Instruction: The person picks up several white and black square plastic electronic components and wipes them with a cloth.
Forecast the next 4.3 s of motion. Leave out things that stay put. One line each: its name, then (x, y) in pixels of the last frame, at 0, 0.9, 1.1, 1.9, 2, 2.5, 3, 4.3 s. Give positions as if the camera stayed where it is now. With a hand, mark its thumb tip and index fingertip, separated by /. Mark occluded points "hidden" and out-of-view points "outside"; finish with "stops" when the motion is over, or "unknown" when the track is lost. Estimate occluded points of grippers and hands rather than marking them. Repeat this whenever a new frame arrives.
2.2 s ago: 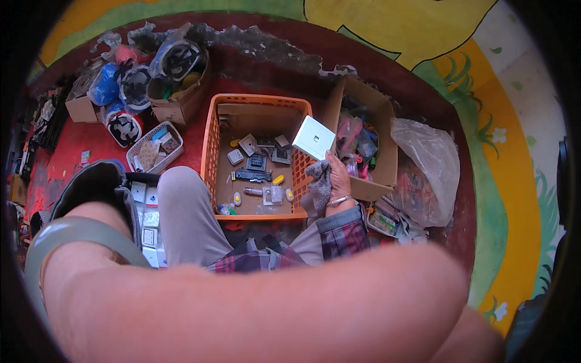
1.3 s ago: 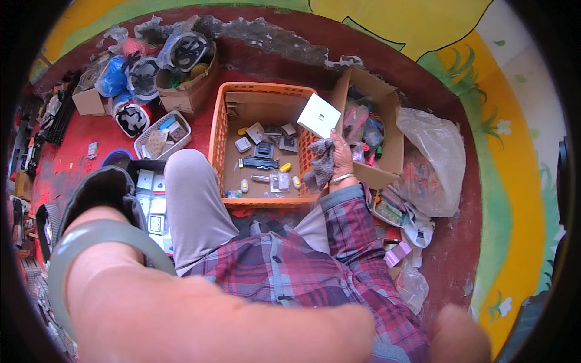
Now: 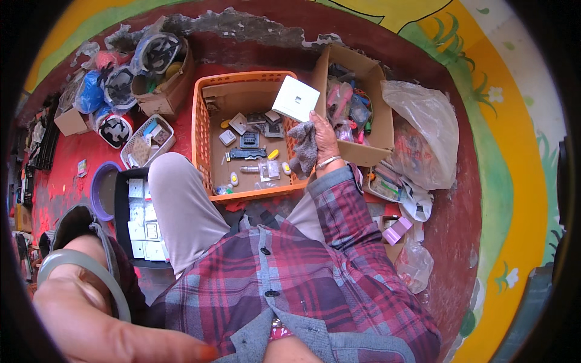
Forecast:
white square wall socket plate with black back: (296, 99) (232, 75) (223, 78) (259, 101) (261, 96) (251, 95) (243, 96) (233, 86)
gray wiping cloth: (303, 148) (247, 132) (265, 131) (264, 87) (270, 80) (283, 88) (254, 85) (245, 125)
left hand: outside (189, 74)/(237, 57) (181, 71)/(229, 58) (265, 114)/(274, 91) (258, 107)/(271, 92) (230, 82)/(264, 85) (218, 74)/(256, 77) (206, 71)/(239, 69)
right hand: (314, 111)/(300, 111) (252, 90)/(238, 94) (262, 87)/(250, 98) (268, 94)/(259, 79) (270, 91)/(264, 72) (289, 77)/(286, 64) (265, 92)/(253, 75) (248, 109)/(242, 98)

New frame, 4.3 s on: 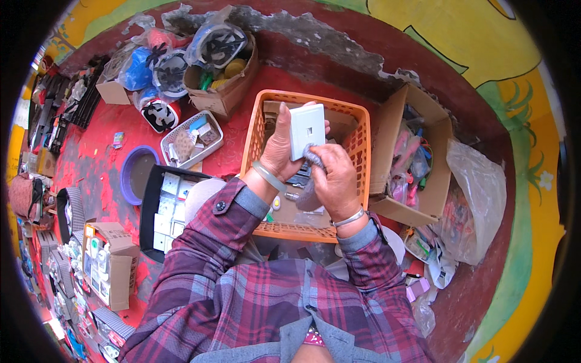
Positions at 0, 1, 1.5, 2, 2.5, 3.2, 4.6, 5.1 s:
white square wall socket plate with black back: (308, 131) (320, 140) (328, 146) (326, 147) (319, 143) (316, 140) (316, 143) (266, 104)
gray wiping cloth: (311, 181) (330, 184) (335, 180) (333, 179) (320, 187) (356, 187) (367, 136) (339, 123)
left hand: (279, 105)/(317, 107) (292, 111)/(334, 116) (319, 132)/(341, 125) (313, 121)/(339, 125) (309, 123)/(329, 119) (284, 108)/(329, 113) (288, 105)/(335, 120) (218, 81)/(276, 72)
right hand: (318, 163)/(315, 148) (335, 149)/(334, 144) (332, 157)/(334, 151) (334, 154)/(335, 147) (325, 155)/(323, 146) (361, 152)/(350, 146) (386, 132)/(378, 118) (375, 143)/(380, 128)

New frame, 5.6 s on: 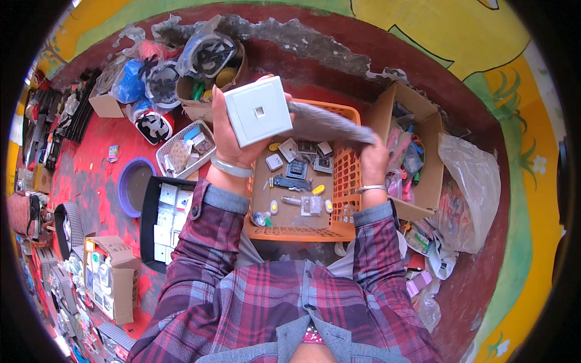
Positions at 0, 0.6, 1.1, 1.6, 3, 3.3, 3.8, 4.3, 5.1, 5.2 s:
white square wall socket plate with black back: (259, 112) (290, 138) (282, 135) (304, 137) (304, 180) (310, 171) (324, 131) (333, 147) (324, 158) (321, 163)
gray wiping cloth: (331, 125) (372, 140) (368, 150) (352, 146) (337, 159) (344, 157) (357, 150) (363, 152) (355, 151) (353, 154)
left hand: (209, 91)/(272, 79) (256, 98)/(312, 113) (242, 97)/(306, 106) (274, 107)/(307, 110) (313, 130)/(315, 153) (302, 119)/(315, 148) (309, 130)/(318, 125) (322, 143)/(330, 136) (325, 161)/(328, 141) (323, 165)/(327, 143)
right hand: (366, 142)/(364, 136) (399, 139)/(388, 124) (377, 142)/(384, 127) (331, 137)/(331, 124) (314, 166)/(309, 153) (321, 153)/(320, 143) (354, 139)/(349, 132) (344, 146)/(343, 135) (334, 155)/(335, 139) (327, 160)/(327, 145)

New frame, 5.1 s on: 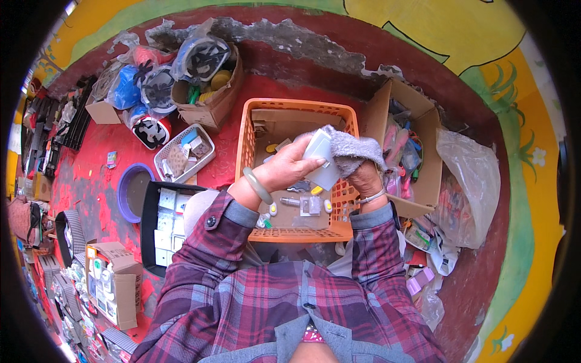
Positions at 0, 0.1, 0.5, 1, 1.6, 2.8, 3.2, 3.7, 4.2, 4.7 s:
white square wall socket plate with black back: (322, 159) (320, 164) (316, 187) (317, 154) (330, 140) (327, 149) (315, 136) (316, 145) (323, 179) (309, 142)
gray wiping cloth: (354, 151) (352, 155) (341, 160) (356, 155) (360, 151) (358, 156) (357, 151) (345, 143) (346, 157) (352, 154)
left hand: (323, 162)/(327, 141) (321, 166)/(325, 143) (320, 182)/(329, 160) (314, 148)/(321, 136) (317, 138)/(325, 127) (314, 137)/(325, 130) (297, 126)/(311, 121) (309, 131)/(316, 127) (325, 169)/(334, 152) (303, 129)/(308, 124)
right hand: (332, 156)/(333, 139) (326, 161)/(325, 146) (315, 163)/(315, 156) (331, 155)/(332, 143) (342, 149)/(343, 142) (353, 141)/(351, 135) (358, 136)/(353, 132) (329, 155)/(328, 141) (323, 159)/(320, 149) (341, 147)/(335, 137)

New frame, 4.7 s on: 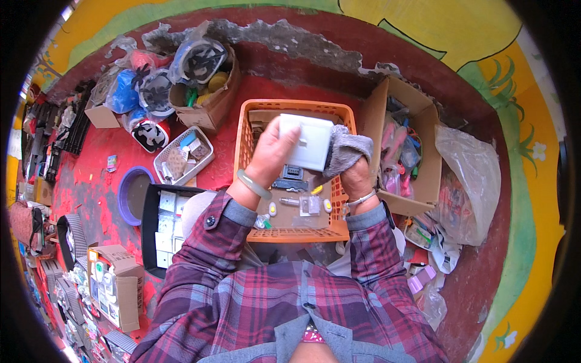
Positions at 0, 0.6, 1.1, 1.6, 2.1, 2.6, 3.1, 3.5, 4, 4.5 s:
white square wall socket plate with black back: (304, 142) (299, 129) (298, 140) (324, 155) (306, 151) (309, 164) (289, 139) (288, 135) (296, 144) (311, 176)
gray wiping cloth: (348, 152) (334, 150) (347, 149) (345, 149) (340, 144) (340, 150) (318, 158) (311, 163) (323, 159) (336, 147)
left hand: (297, 129)/(302, 124) (292, 128)/(308, 118) (255, 118)/(308, 115) (327, 169)/(327, 134) (274, 119)/(318, 123) (298, 126)/(332, 138) (252, 116)/(296, 110) (251, 120)/(284, 106) (262, 121)/(303, 114) (305, 131)/(327, 146)
right hand: (336, 147)/(330, 136) (314, 159)/(318, 139) (354, 151)/(346, 132) (335, 141)/(328, 131) (330, 141)/(327, 126) (332, 144)/(326, 136) (312, 147)/(308, 130) (294, 159)/(297, 141) (320, 145)/(317, 132) (322, 155)/(325, 128)

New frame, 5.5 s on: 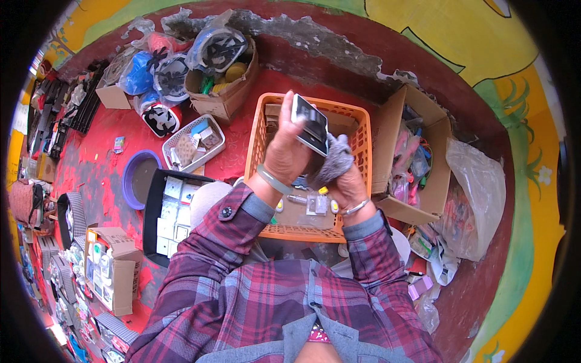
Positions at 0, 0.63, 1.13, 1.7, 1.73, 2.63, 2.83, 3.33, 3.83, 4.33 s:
white square wall socket plate with black back: (310, 125) (329, 144) (337, 152) (320, 135) (317, 127) (263, 219) (231, 231) (158, 246) (210, 227) hidden
gray wiping cloth: (335, 160) (362, 154) (367, 150) (347, 165) (345, 164) (296, 217) (274, 227) (338, 208) (339, 205) (341, 214)
left hand: (299, 119)/(297, 92) (328, 133)/(334, 123) (328, 135)/(338, 133) (302, 115)/(317, 116) (296, 110)/(312, 111) (259, 206)/(286, 196) (221, 224)/(237, 211) (155, 246)/(153, 240) (205, 228)/(203, 225) (215, 195)/(213, 194)
right hand: (345, 139)/(324, 136) (352, 147)/(357, 139) (355, 145)/(358, 140) (347, 145)/(342, 143) (349, 144)/(343, 142) (283, 230)/(290, 211) (281, 222)/(281, 199) (353, 193)/(340, 192) (352, 188)/(344, 189) (354, 194)/(345, 197)

